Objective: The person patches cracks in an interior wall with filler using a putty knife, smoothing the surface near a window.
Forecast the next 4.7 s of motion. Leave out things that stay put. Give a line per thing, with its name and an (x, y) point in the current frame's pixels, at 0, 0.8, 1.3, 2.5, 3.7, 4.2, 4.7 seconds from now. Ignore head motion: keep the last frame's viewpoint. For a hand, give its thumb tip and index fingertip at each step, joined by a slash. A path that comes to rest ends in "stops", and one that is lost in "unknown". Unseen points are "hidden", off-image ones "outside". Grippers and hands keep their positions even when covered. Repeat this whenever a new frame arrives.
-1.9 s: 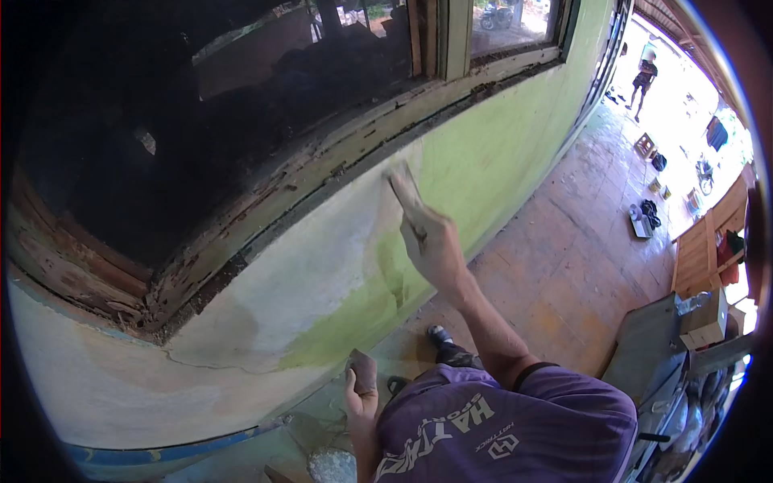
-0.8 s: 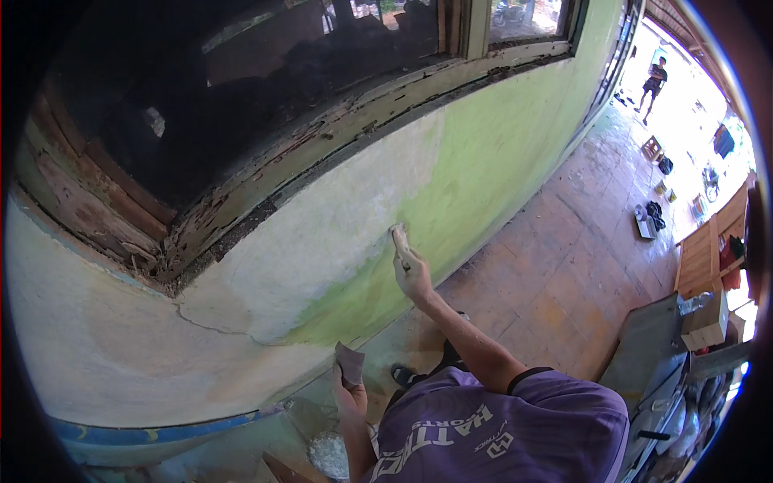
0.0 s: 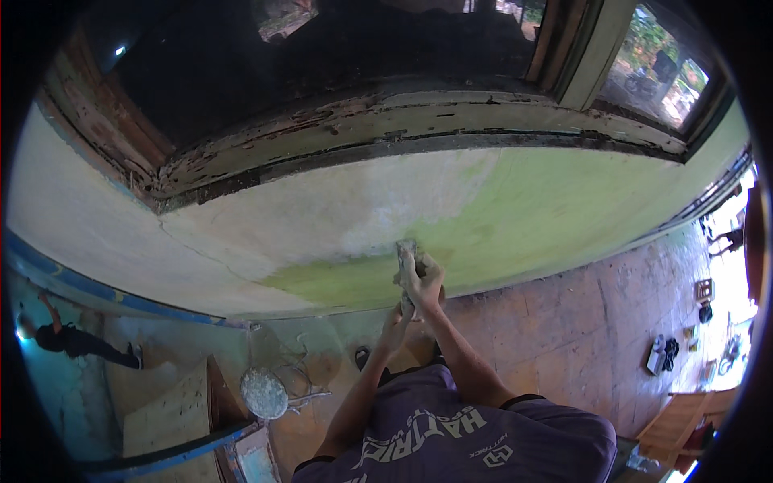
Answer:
dusty long-handled scraping tool: (407, 273) (408, 281) (408, 268) (411, 281) (409, 274) (407, 283) (406, 289)
left hand: (407, 304)/(418, 306) (416, 310)/(418, 316) (413, 286)/(417, 293) (415, 305)/(413, 307) (418, 293)/(415, 293) (410, 301)/(406, 307) (410, 306)/(403, 308)
right hand: (406, 257)/(404, 267) (410, 256)/(416, 275) (410, 236)/(415, 259) (415, 254)/(427, 277) (413, 244)/(412, 262) (410, 252)/(411, 270) (408, 260)/(405, 272)

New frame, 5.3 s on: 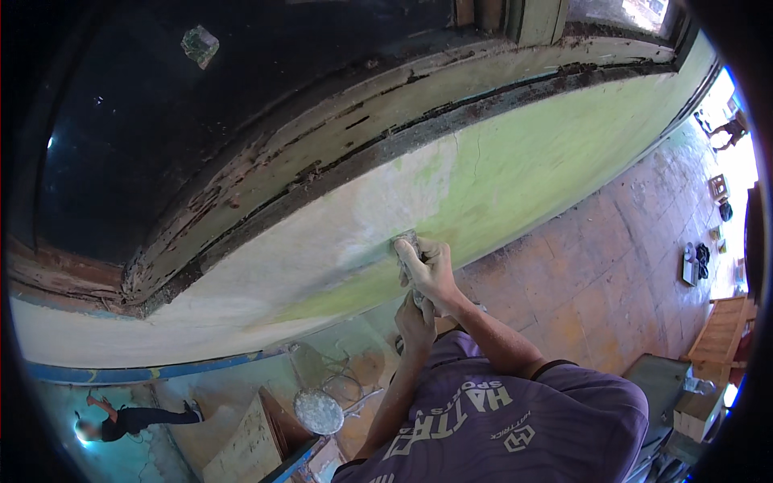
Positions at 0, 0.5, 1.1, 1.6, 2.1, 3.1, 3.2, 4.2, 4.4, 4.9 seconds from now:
dusty long-handled scraping tool: (411, 266) (417, 267) (417, 258) (426, 258) (439, 250) (465, 228) (466, 223) (460, 242) (456, 224) (454, 238)
left hand: (427, 297)/(425, 296) (433, 294)/(430, 298) (436, 291)/(433, 296) (443, 286)/(440, 290) (454, 276)/(451, 282) (483, 265)/(475, 272) (484, 261)/(476, 268) (474, 268)/(471, 275) (471, 254)/(469, 259) (470, 262)/(466, 274)
right hand: (399, 243)/(402, 264) (405, 243)/(407, 264) (406, 233)/(410, 259) (414, 225)/(420, 250) (428, 216)/(432, 240) (462, 194)/(458, 219) (462, 193)/(459, 218) (456, 214)/(453, 233) (451, 195)/(451, 220) (448, 203)/(449, 229)

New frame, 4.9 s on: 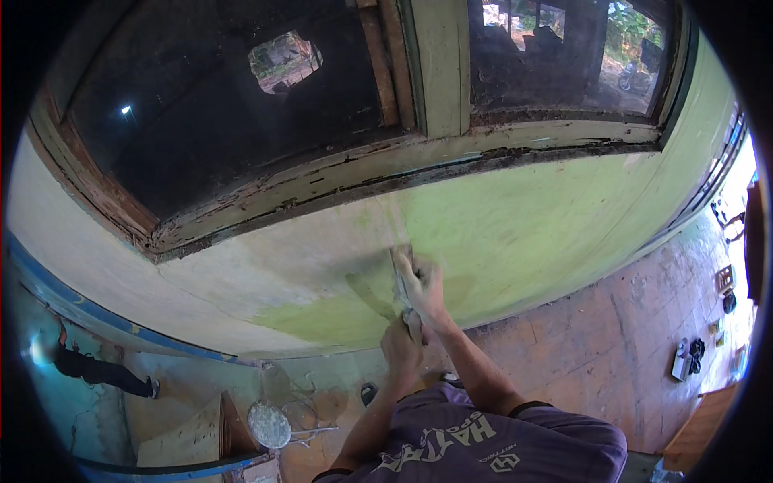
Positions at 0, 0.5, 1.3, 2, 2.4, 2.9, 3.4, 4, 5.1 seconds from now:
dusty long-handled scraping tool: (403, 286) (404, 279) (374, 256) (385, 279) (403, 255) (381, 304) (384, 318) (383, 317) (379, 311)
reddish-brown sandpaper piece: hidden (436, 335) (417, 319) hidden hidden hidden hidden (418, 324) hidden
left hand: (414, 311)/(414, 322) (418, 309)/(416, 323) (392, 292)/(399, 310) (397, 304)/(399, 317) (417, 290)/(414, 300) (393, 321)/(395, 331) (389, 337)/(390, 343) (389, 331)/(397, 335) (384, 331)/(390, 335)
right hand: (399, 255)/(398, 276) (396, 248)/(396, 274) (360, 230)/(365, 256) (378, 248)/(375, 263) (393, 231)/(398, 255) (368, 282)/(375, 296) (376, 294)/(378, 309) (373, 293)/(374, 302) (369, 288)/(368, 299)

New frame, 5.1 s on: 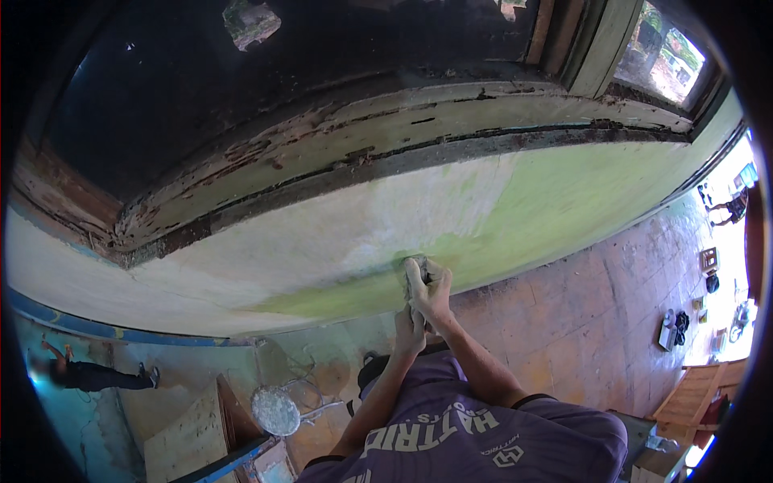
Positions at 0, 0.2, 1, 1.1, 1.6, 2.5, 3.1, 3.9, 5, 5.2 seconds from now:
dusty long-handled scraping tool: (413, 287) (410, 289) (408, 294) (402, 290) (404, 296) (398, 288) (398, 282) (406, 294) stops
left hand: (417, 309)/(421, 312) (415, 308)/(418, 311) (413, 308)/(413, 302) (412, 307)/(411, 299) (410, 312)/(411, 315) (412, 311)/(410, 303) (411, 305)/(408, 296) (413, 309)/(410, 301) (419, 300)/(407, 282) (419, 301)/(407, 283)
right hand: (407, 263)/(404, 276) (407, 263)/(404, 279) (401, 266)/(400, 275) (397, 261)/(397, 274) (399, 268)/(398, 279) (390, 264)/(393, 269) (396, 256)/(395, 266) (403, 268)/(402, 281) stops

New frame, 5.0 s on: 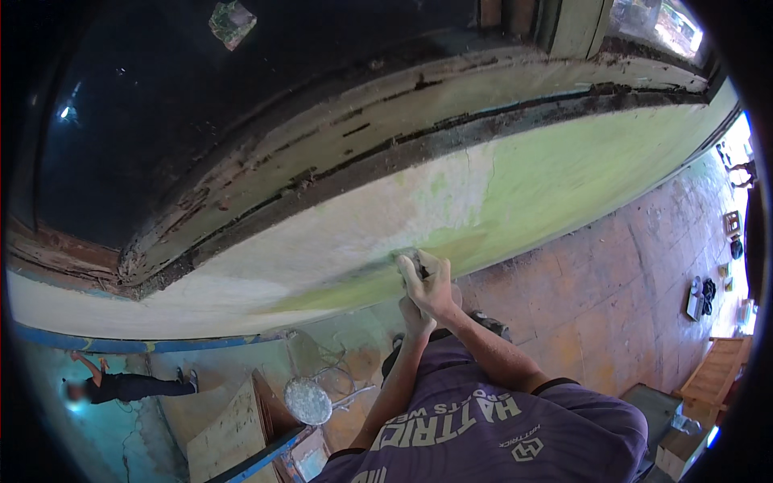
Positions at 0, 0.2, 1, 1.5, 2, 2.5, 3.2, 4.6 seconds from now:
dusty long-handled scraping tool: (413, 280) (419, 282) (428, 276) (496, 251) (481, 241) (462, 218) (446, 206) (317, 254)
reddish-brown sandpaper piece: (455, 296) (458, 300) (453, 308) (451, 312) (435, 355) (395, 361) (372, 368) (340, 399)
left hand: (431, 289)/(419, 270) (431, 290)/(419, 271) (434, 296)/(432, 287) (448, 320)/(443, 317) (433, 364)/(411, 358) (397, 371)/(383, 364) (355, 378)/(367, 356) (329, 409)/(331, 397)
right hand: (402, 259)/(407, 267) (407, 260)/(410, 268) (424, 277)/(430, 264) (489, 271)/(492, 238) (474, 257)/(471, 229) (462, 243)/(453, 210) (440, 241)/(435, 197) (334, 272)/(303, 249)

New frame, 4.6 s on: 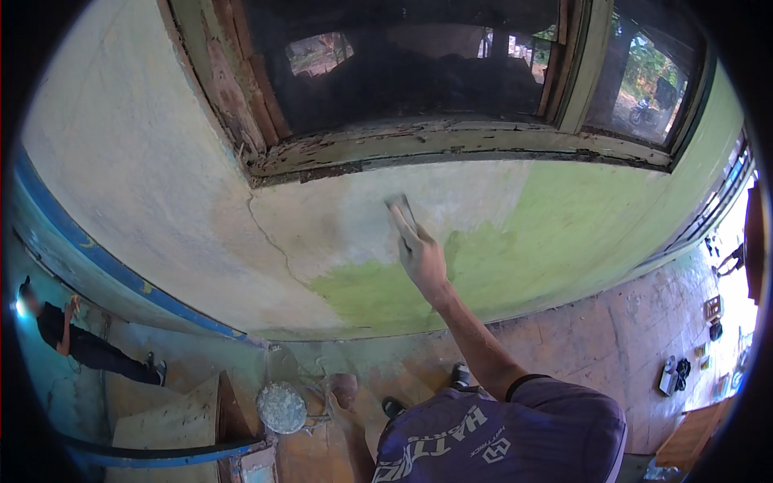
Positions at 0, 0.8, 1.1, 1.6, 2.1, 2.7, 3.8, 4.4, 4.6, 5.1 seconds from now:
dusty long-handled scraping tool: (403, 221) (434, 237) (463, 350) (469, 328) (494, 331) (508, 218) (491, 212) (500, 215) (503, 222) (508, 219)
reddish-brown sandpaper piece: (342, 388) (322, 385) (337, 346) (380, 190) (483, 183) (418, 346) (374, 374) (369, 372) (381, 369) (378, 363)
left hand: (329, 394)/(331, 386) (308, 390)/(310, 384) (330, 353)/(325, 347) (400, 210)/(389, 184) (489, 192)/(502, 168) (429, 347)/(427, 327) (376, 381)/(368, 374) (367, 377)/(357, 372) (373, 373)/(365, 370) (381, 366)/(366, 359)
right hand: (407, 241)/(399, 212) (435, 258)/(435, 229) (457, 359)/(458, 339) (467, 341)/(467, 324) (487, 344)/(490, 321) (501, 238)/(507, 211) (481, 224)/(487, 197) (494, 227)/(500, 201) (490, 237)/(494, 209) (499, 231)/(508, 203)

